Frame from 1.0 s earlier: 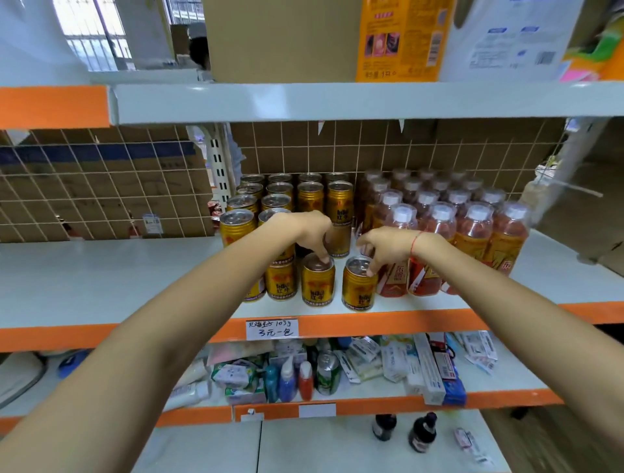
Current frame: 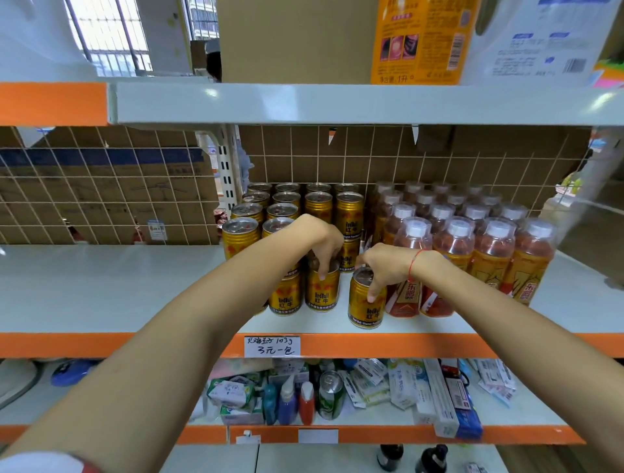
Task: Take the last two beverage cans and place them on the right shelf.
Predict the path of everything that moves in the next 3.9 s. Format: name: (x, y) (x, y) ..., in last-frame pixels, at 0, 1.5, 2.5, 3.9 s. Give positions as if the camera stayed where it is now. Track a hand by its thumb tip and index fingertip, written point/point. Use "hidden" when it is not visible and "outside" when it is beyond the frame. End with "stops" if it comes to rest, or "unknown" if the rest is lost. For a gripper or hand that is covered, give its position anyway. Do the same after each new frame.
gold Red Bull can: (322, 286) (320, 268) stops
gold Red Bull can: (367, 299) (366, 295) (354, 275) (347, 267)
left hand: (328, 273)/(329, 252) (322, 258)/(328, 237) stops
right hand: (363, 297)/(353, 261) (363, 295)/(353, 263) (353, 271)/(355, 254) (344, 260)/(350, 238)

